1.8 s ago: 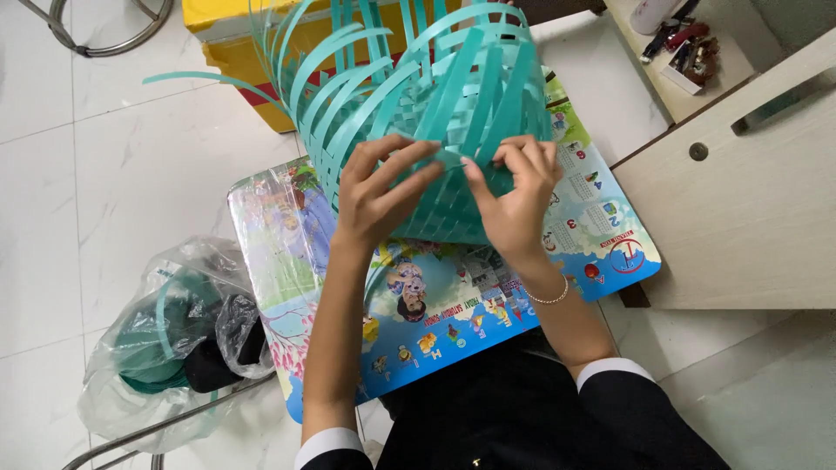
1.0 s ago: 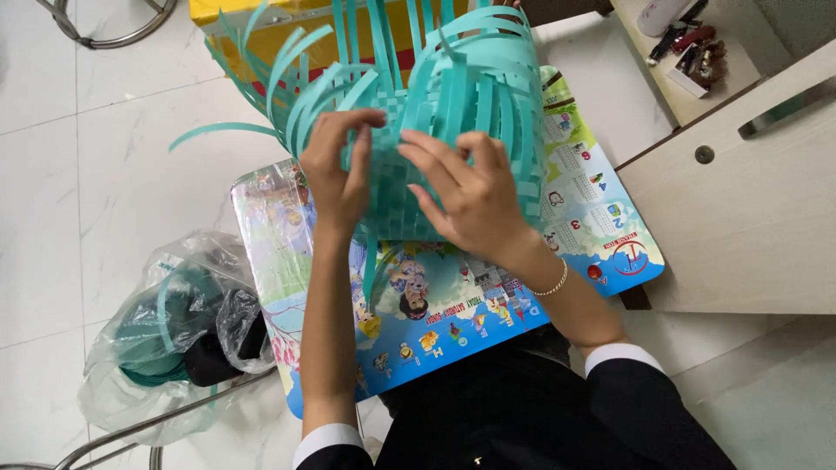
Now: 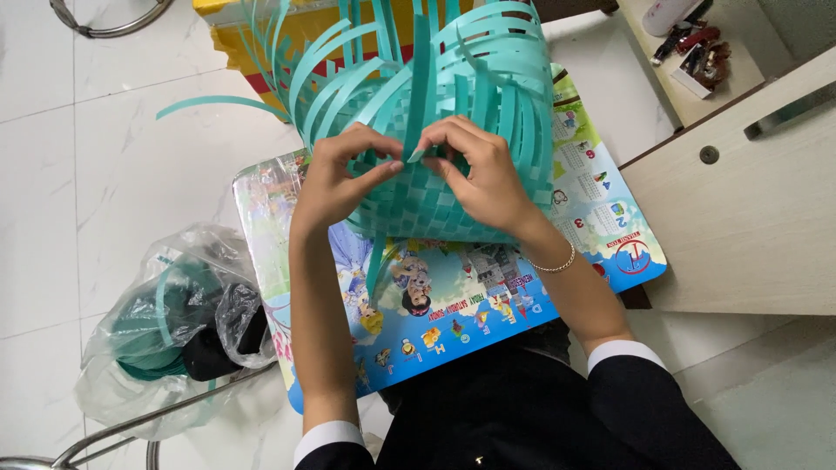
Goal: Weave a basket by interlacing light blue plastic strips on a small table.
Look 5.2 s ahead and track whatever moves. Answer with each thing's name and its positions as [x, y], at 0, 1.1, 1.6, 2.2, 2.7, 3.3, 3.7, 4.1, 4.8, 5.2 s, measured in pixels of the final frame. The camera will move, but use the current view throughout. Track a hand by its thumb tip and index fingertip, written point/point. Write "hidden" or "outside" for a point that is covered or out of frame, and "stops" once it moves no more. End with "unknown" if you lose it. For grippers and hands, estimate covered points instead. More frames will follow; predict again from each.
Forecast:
teal woven plastic-strip basket: [426, 124] [428, 127] [432, 129] [435, 139] [428, 137] [429, 142] [427, 140] [430, 140] [426, 145] [424, 146]
left hand: [399, 164]/[408, 153] [393, 157]/[396, 157] [401, 162]/[405, 154] [390, 199]/[404, 182] [377, 199]/[393, 189] [376, 195]/[391, 193] [375, 196]/[392, 194] [380, 198]/[395, 200] [379, 206]/[391, 214] [377, 212]/[388, 213]
right hand: [424, 157]/[420, 155] [432, 182]/[424, 171] [508, 226]/[549, 174] [537, 214]/[562, 183] [518, 192]/[545, 136] [515, 200]/[545, 133] [513, 194]/[534, 126] [525, 165]/[507, 116] [484, 178]/[480, 97] [502, 173]/[513, 92]

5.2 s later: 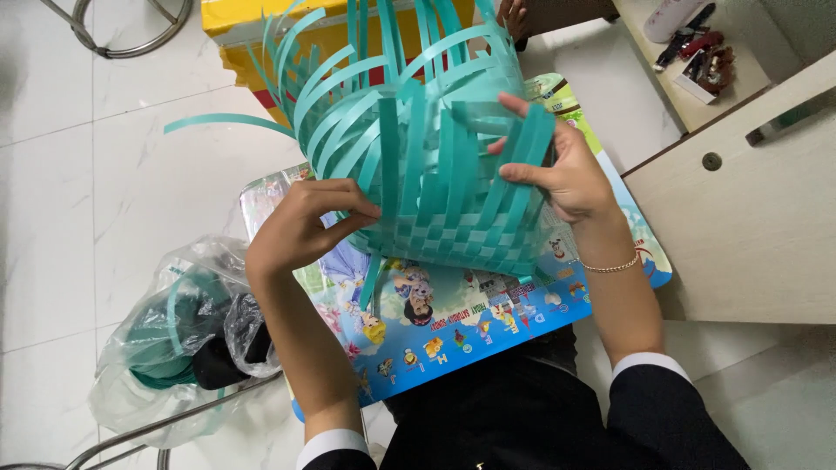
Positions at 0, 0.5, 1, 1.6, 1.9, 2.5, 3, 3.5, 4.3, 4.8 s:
left hand: [374, 218]/[384, 219] [376, 220]/[384, 221] [379, 219]/[387, 223] [385, 231]/[392, 229] [382, 239]/[387, 228] [388, 242]/[385, 229] [393, 243]/[387, 227] [392, 237]/[389, 222] [394, 236]/[389, 222] [397, 229]/[399, 211]
right hand: [495, 179]/[505, 100] [485, 107]/[488, 77] [389, 199]/[421, 192] [415, 214]/[447, 205] [441, 216]/[441, 168] [477, 255]/[515, 217] [478, 261]/[512, 228] [490, 248]/[524, 163] [499, 242]/[550, 180] [501, 245]/[548, 192]

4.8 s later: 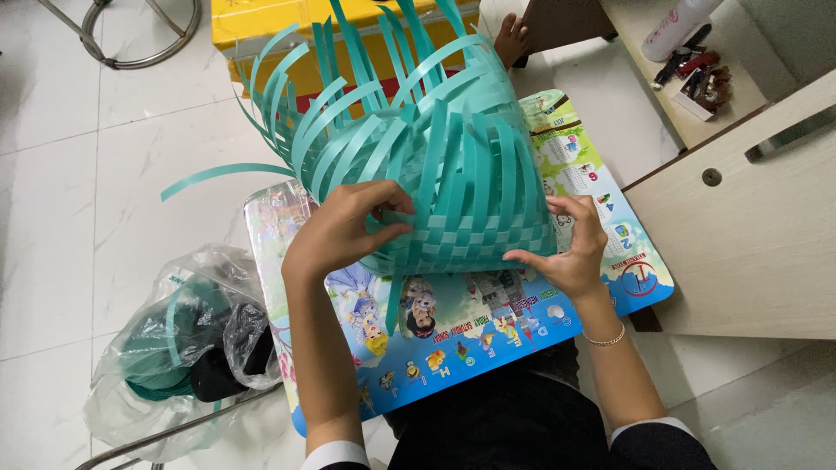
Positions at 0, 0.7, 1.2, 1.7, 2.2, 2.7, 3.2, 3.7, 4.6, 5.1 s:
left hand: [407, 234]/[409, 216] [424, 221]/[432, 162] [434, 240]/[462, 194] [430, 239]/[457, 187] [428, 243]/[453, 200] [428, 250]/[449, 194] [430, 245]/[450, 186] [431, 249]/[452, 194] stops
right hand: [506, 252]/[552, 200] [504, 246]/[538, 201] [505, 245]/[535, 210] [503, 247]/[533, 210] [503, 240]/[529, 203] [475, 262]/[508, 236] [480, 257]/[489, 259] [483, 261]/[481, 264] [499, 253]/[529, 243] [500, 247]/[524, 218]

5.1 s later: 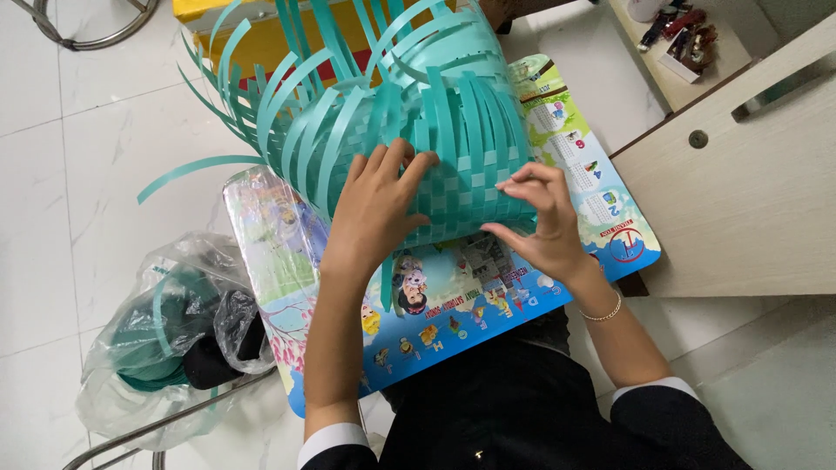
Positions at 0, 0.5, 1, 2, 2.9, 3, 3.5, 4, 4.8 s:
teal woven plastic-strip basket: [402, 131] [399, 132] [403, 132] [403, 135] [404, 133] [405, 132] [398, 131] [383, 150] [394, 145]
left hand: [414, 222]/[435, 163] [414, 225]/[434, 165] [417, 226]/[435, 168] [415, 227]/[436, 171] [416, 223]/[435, 172] [417, 224]/[437, 173] [402, 245]/[420, 200] [387, 267]/[397, 237] [408, 266]/[410, 239]
right hand: [483, 219]/[506, 187] [482, 217]/[493, 183] [483, 219]/[484, 177] [478, 216]/[463, 166] [487, 203]/[485, 134] [488, 204]/[486, 139] [507, 241]/[525, 156] [502, 265]/[486, 186] [516, 257]/[505, 192]

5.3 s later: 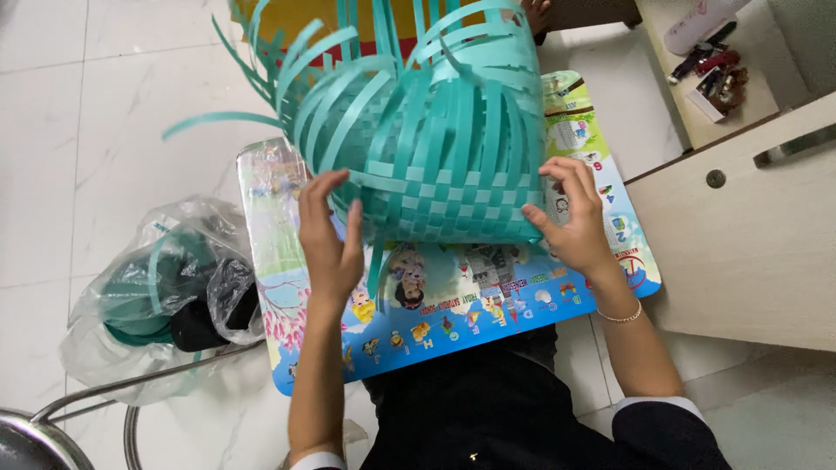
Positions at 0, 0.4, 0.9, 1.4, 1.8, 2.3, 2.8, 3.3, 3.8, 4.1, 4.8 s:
teal woven plastic-strip basket: [421, 128] [417, 127] [413, 133] [408, 138] [403, 138] [400, 138] [401, 136] [404, 136] [404, 134] [401, 132] [421, 124]
left hand: [354, 200]/[344, 170] [346, 178]/[341, 159] [363, 194]/[362, 174] [371, 221]/[351, 193] [379, 218]/[358, 195] [377, 207]/[356, 182] [378, 214]/[368, 193] [381, 219]/[375, 220] [375, 211]/[361, 191] [373, 211]/[356, 194] [432, 199]/[407, 154]
right hand: [521, 204]/[536, 174] [526, 205]/[542, 177] [529, 203]/[544, 168] [427, 205]/[415, 184] [387, 184]/[381, 173] [384, 188]/[376, 181] [381, 191]/[384, 163] [388, 188]/[399, 188] [402, 177]/[391, 165] [463, 154]/[450, 133] [491, 212]/[520, 156]

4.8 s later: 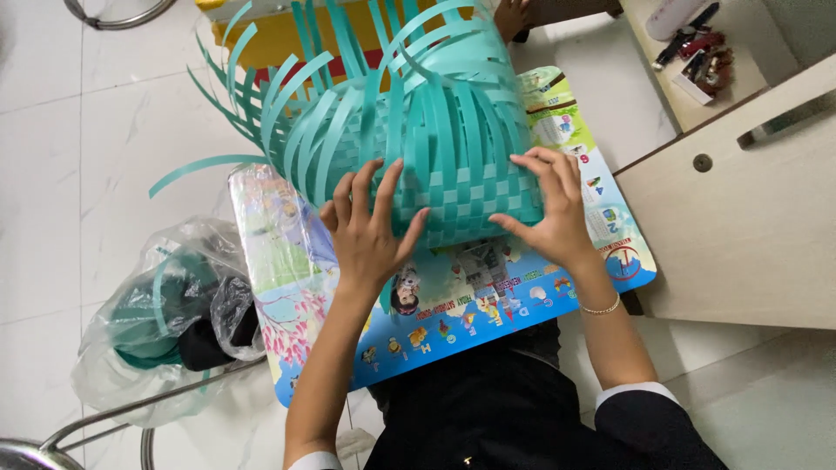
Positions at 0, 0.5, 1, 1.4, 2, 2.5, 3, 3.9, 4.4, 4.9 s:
teal woven plastic-strip basket: [411, 131] [406, 136] [407, 146] stops
left hand: [426, 204]/[399, 161] [428, 227]/[408, 204] [410, 252]/[388, 236] [409, 253]/[387, 239] [407, 245]/[391, 229] [404, 236]/[393, 214] [406, 241]/[390, 232] stops
right hand: [487, 214]/[512, 157] [481, 244]/[510, 203] [505, 198]/[502, 185] [500, 190]/[492, 176] [534, 183]/[536, 186] [489, 176]/[488, 160] [500, 175]/[490, 159] [537, 186]/[532, 191] [524, 155]/[522, 151] [499, 179]/[497, 168]

